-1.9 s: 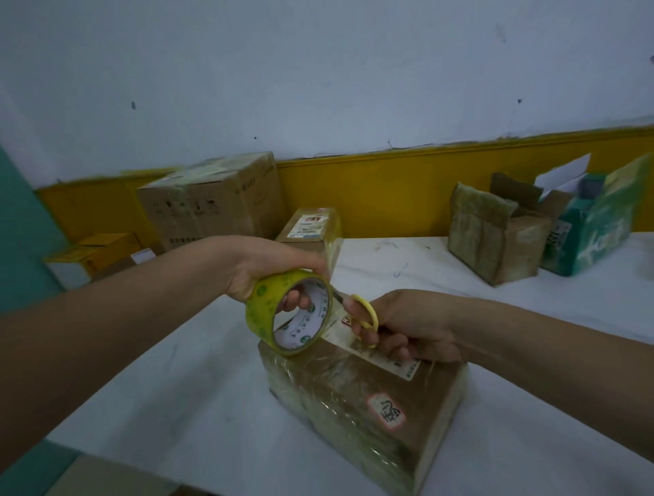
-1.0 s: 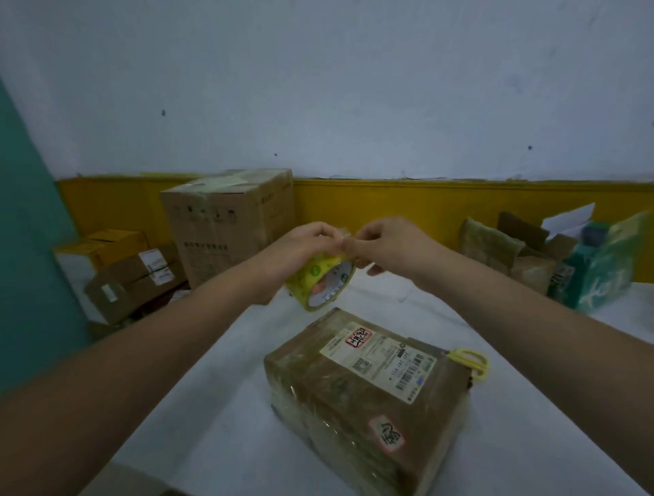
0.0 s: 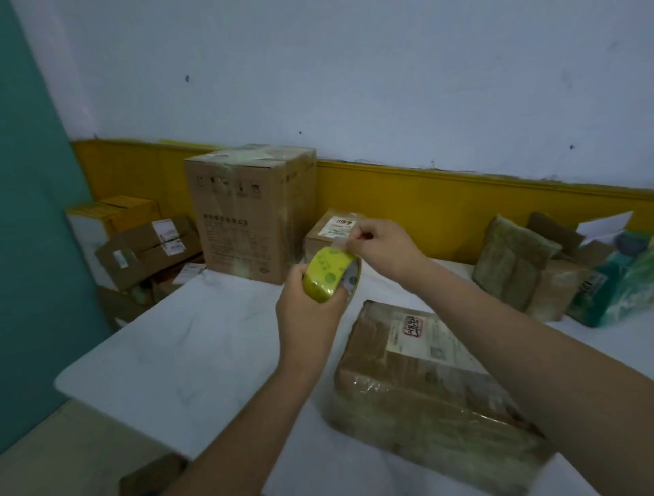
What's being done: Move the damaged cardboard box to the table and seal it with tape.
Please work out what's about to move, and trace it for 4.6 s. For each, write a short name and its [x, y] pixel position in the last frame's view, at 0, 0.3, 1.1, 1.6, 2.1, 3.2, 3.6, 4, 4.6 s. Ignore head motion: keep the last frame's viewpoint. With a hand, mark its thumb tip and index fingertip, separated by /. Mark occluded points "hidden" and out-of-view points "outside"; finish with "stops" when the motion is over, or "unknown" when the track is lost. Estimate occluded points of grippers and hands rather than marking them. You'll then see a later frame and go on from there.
yellow-green tape roll: [331, 274] [329, 281] [324, 312] [337, 318] [330, 316] [435, 209] [384, 252] [526, 275] [423, 287]
tape-wrapped cardboard box with shipping label and red stickers: [434, 389] [434, 389] [420, 388] [413, 370] [416, 367] [488, 309] [501, 325] [624, 371] [610, 405]
left hand: [344, 279]/[327, 276] [332, 264]/[328, 260] [304, 306]/[331, 285] [323, 311]/[345, 291] [319, 309]/[339, 293] [419, 192]/[421, 228] [384, 224]/[368, 240] [514, 268]/[527, 255] [427, 264]/[480, 251]
right hand: [347, 242]/[352, 251] [365, 227]/[378, 229] [405, 304]/[417, 313] [385, 304]/[407, 271] [353, 352]/[352, 299] [455, 238]/[451, 243] [498, 222]/[487, 252] [617, 271]/[569, 318] [623, 344]/[594, 359]

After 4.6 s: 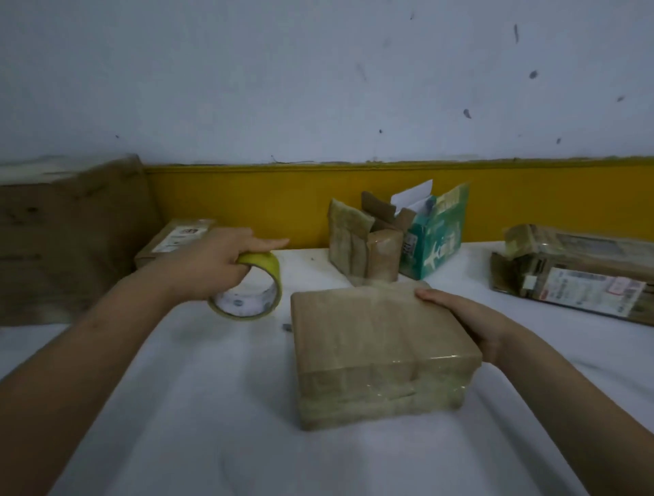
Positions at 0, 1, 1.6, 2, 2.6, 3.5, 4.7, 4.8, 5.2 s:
yellow-green tape roll: [246, 285] [244, 209] [288, 197] [246, 275] [306, 270] [302, 297] [320, 358] [322, 359] [318, 365]
yellow-handled scissors: [280, 332] [280, 332] [280, 332] [280, 332] [280, 332] [280, 332] [280, 332] [280, 332] [242, 322]
tape-wrapped cardboard box with shipping label and red stickers: [380, 353] [295, 312] [338, 325] [376, 328] [376, 325] [447, 344] [382, 346] stops
left hand: [248, 261]/[292, 238] [227, 213]/[255, 222] [265, 187]/[273, 194] [240, 248]/[244, 249] [305, 244]/[307, 244] [313, 280]/[349, 261] [325, 376]/[326, 339] [332, 387]/[331, 336] [320, 341]/[318, 356]
right hand: [414, 292]/[405, 308] [345, 227]/[327, 216] [350, 227]/[338, 231] [385, 231]/[366, 228] [325, 224]/[349, 228] [467, 275]/[452, 288] [300, 311]/[311, 311] [307, 331]/[325, 326] [318, 322]/[321, 317]

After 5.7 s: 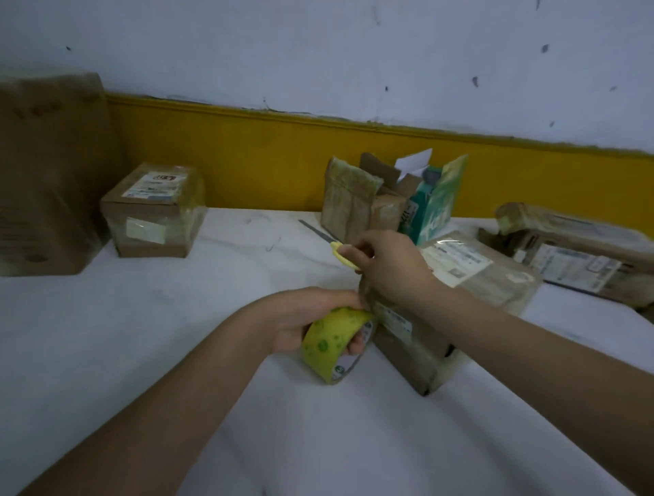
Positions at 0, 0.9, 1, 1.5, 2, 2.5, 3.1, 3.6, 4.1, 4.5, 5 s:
yellow-green tape roll: [338, 344] [330, 354] [330, 353] [328, 353] [277, 345] [231, 358] outside outside outside outside hidden
yellow-handled scissors: [337, 246] [417, 336] [406, 333] [395, 332] [387, 351] [313, 349] stops
tape-wrapped cardboard box with shipping label and red stickers: [450, 302] [450, 302] [450, 302] [450, 302] [450, 302] [450, 302] [450, 302] [450, 302] [450, 302] [450, 302] [417, 286]
left hand: [367, 306]/[367, 329] [362, 316]/[361, 346] [360, 316]/[360, 345] [356, 313]/[362, 342] [311, 307]/[307, 334] [229, 306]/[248, 302] outside/[21, 447] outside/[35, 488] [92, 490]/[22, 434] [191, 315]/[197, 285] [381, 295]/[363, 252]
right hand: [338, 244]/[353, 264] [404, 328]/[436, 399] [388, 331]/[425, 395] [368, 322]/[398, 373] [388, 356]/[401, 386] [286, 317]/[305, 314] [41, 491]/[92, 488] outside/[110, 495] [105, 491]/[153, 450] [227, 377]/[227, 368] [443, 270]/[459, 247]

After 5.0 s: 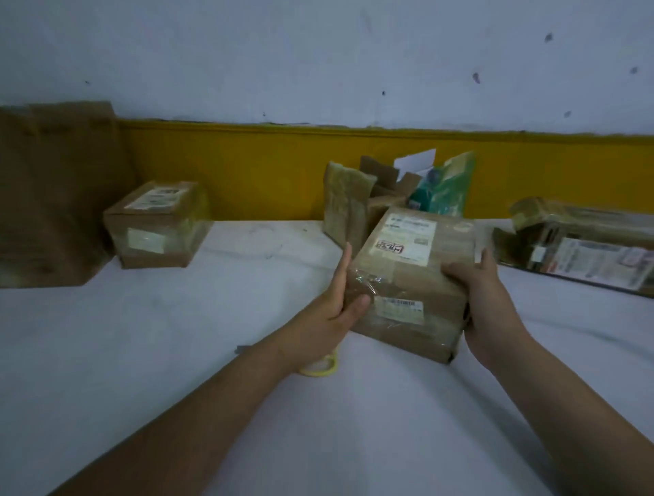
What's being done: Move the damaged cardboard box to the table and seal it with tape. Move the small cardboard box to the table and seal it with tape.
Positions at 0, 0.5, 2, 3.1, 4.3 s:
tape-wrapped cardboard box with shipping label and red stickers: [411, 281] [437, 234] [275, 213] [242, 224] [242, 224]
small open brown cardboard box: [363, 199] [363, 199] [363, 199] [362, 210] [353, 256]
left hand: [372, 293]/[356, 250] [358, 239]/[374, 238] [205, 216]/[210, 195] [292, 252]/[306, 227] [308, 238]/[299, 217]
right hand: [443, 265]/[461, 241] [455, 266]/[487, 218] [306, 214]/[335, 208] [372, 196]/[395, 184] [348, 297]/[346, 251]

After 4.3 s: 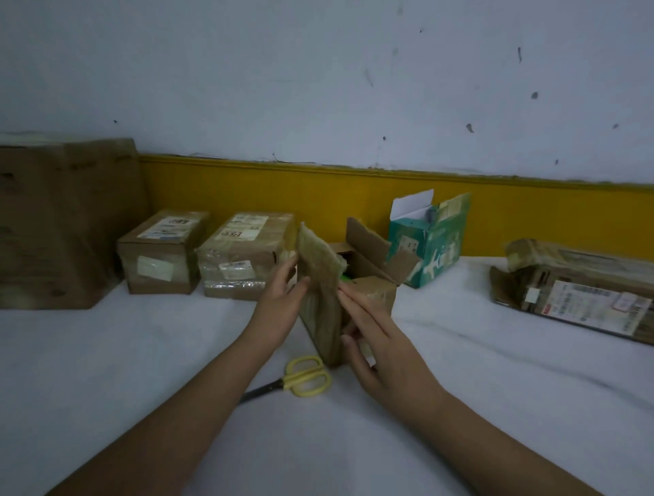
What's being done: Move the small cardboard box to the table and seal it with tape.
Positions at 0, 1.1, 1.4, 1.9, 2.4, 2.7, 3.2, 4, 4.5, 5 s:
yellow-green tape roll: hidden outside outside outside [98, 482] [335, 341] [498, 292] [455, 340] [386, 340] [395, 322]
small open brown cardboard box: [350, 291] [341, 300] [341, 300] [341, 300] [341, 300] [341, 300] [343, 293] [382, 283] [378, 280] [377, 279]
left hand: [308, 272]/[301, 251] outside outside outside [154, 392]/[164, 395] [345, 263]/[349, 255] [426, 268]/[358, 229] [391, 296]/[388, 266] [381, 293]/[368, 288] [378, 290]/[360, 259]
right hand: [344, 332]/[343, 287] outside outside outside [188, 358]/[183, 364] [370, 234]/[381, 244] [494, 211]/[497, 218] [440, 270]/[444, 274] [374, 269]/[374, 274] [360, 268]/[367, 273]

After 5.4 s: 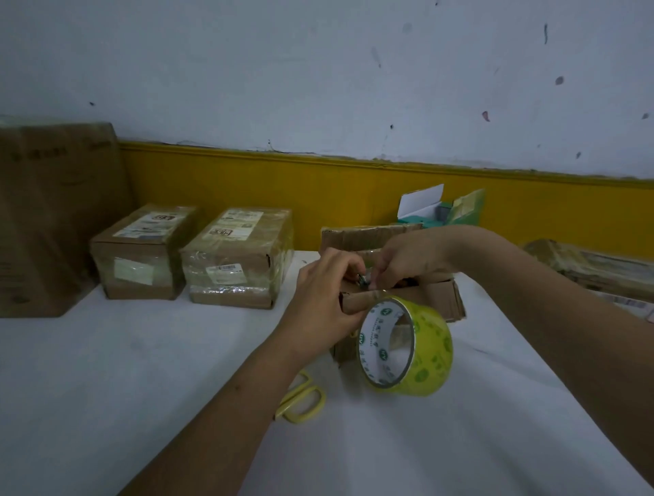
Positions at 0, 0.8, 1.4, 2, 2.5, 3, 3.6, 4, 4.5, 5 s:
yellow-green tape roll: [405, 346] [407, 336] [389, 331] [402, 364] [398, 386] [398, 388] [390, 341] [377, 320] [370, 330] [361, 336]
small open brown cardboard box: [386, 289] [375, 287] [367, 288] [381, 290] [390, 293] [387, 289] stops
left hand: [384, 303]/[368, 277] [387, 294]/[348, 251] [379, 280]/[364, 288] [387, 285]/[369, 286] [383, 291]/[402, 278] [348, 312]/[383, 274] [406, 301]/[394, 298] [382, 263]/[380, 279] [381, 250]/[377, 258] [392, 289]/[373, 262]
right hand: [372, 288]/[378, 296] [382, 289]/[374, 294] [396, 255]/[401, 265] [406, 325]/[388, 355] [396, 341]/[383, 366] [397, 344]/[387, 375] [391, 306]/[370, 327] [360, 318]/[341, 336] [364, 322]/[348, 339] [352, 323]/[338, 342]

